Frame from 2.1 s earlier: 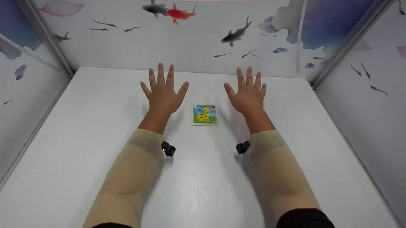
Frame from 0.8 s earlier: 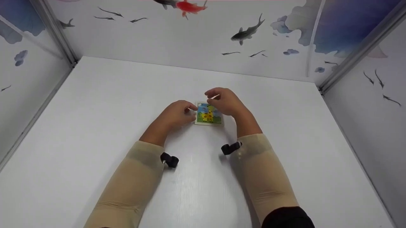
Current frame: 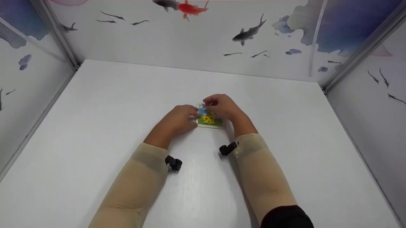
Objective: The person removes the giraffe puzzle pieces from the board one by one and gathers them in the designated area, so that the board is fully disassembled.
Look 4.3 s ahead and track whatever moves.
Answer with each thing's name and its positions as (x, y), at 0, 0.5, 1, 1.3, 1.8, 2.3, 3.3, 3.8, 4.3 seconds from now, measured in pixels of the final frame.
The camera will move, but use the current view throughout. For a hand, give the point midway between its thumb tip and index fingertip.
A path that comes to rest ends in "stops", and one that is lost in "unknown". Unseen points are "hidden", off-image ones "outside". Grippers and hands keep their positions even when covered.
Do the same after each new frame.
blue puzzle corner piece with white patch: (202, 109) (202, 110) (202, 111) (202, 111) (202, 111) (203, 109) (217, 97) (236, 102) (236, 107)
right hand: (208, 106) (204, 111) (205, 111) (205, 110) (205, 111) (205, 110) (222, 94) (240, 97) (243, 104)

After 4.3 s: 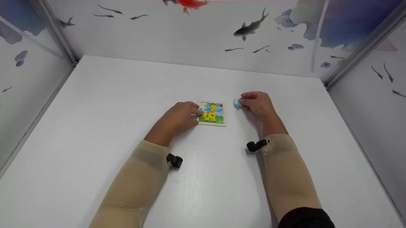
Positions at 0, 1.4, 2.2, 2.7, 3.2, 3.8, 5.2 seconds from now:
puzzle piece with giraffe head: (211, 106) (211, 106) (209, 108) (209, 107) (211, 106) (230, 97) (252, 106)
right hand: (244, 100) (216, 99) (210, 110) (209, 111) (215, 107) (235, 96) (260, 102)

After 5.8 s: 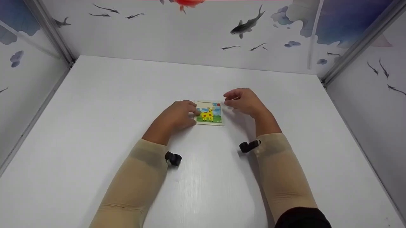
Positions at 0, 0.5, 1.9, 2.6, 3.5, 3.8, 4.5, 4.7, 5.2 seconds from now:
blue puzzle corner piece with red mark: (217, 106) (217, 106) (217, 105) (222, 101) (263, 100) (266, 103) stops
right hand: (227, 102) (217, 108) (218, 108) (224, 101) (266, 96) (271, 100) (268, 98) (254, 94) (218, 98)

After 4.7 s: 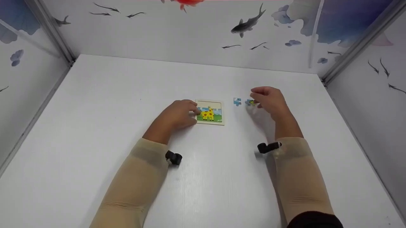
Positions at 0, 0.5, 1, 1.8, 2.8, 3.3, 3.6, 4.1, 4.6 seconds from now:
blue-green puzzle piece with giraffe tail: (202, 111) (202, 111) (202, 111) (201, 112) (201, 111) (203, 110) (213, 104) (238, 106) (239, 111)
right hand: (254, 93) (218, 96) (205, 104) (204, 112) (204, 112) (206, 108) (217, 100) (242, 101) (244, 106)

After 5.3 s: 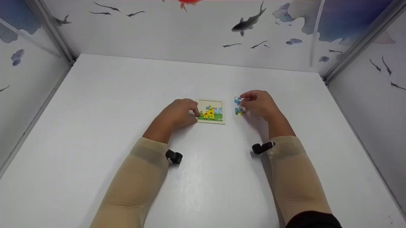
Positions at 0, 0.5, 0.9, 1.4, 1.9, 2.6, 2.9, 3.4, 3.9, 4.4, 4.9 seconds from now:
yellow puzzle piece with giraffe body: (210, 111) (210, 111) (210, 111) (209, 111) (209, 111) (210, 110) (211, 109) (233, 99) (254, 107) (255, 111) (255, 112)
right hand: (243, 103) (222, 101) (213, 106) (212, 111) (210, 112) (212, 111) (214, 106) (237, 96) (257, 102) (259, 106) (259, 107)

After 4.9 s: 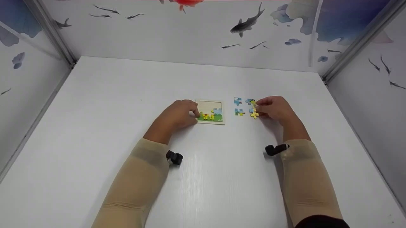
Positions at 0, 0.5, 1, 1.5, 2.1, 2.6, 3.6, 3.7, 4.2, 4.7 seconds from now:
puzzle edge piece with sky and grass: (218, 111) (218, 111) (218, 111) (218, 111) (217, 112) (217, 113) (218, 111) (218, 111) (219, 109) (240, 102)
right hand: (258, 107) (258, 106) (236, 102) (218, 105) (218, 113) (217, 115) (217, 115) (217, 115) (223, 108) (246, 102)

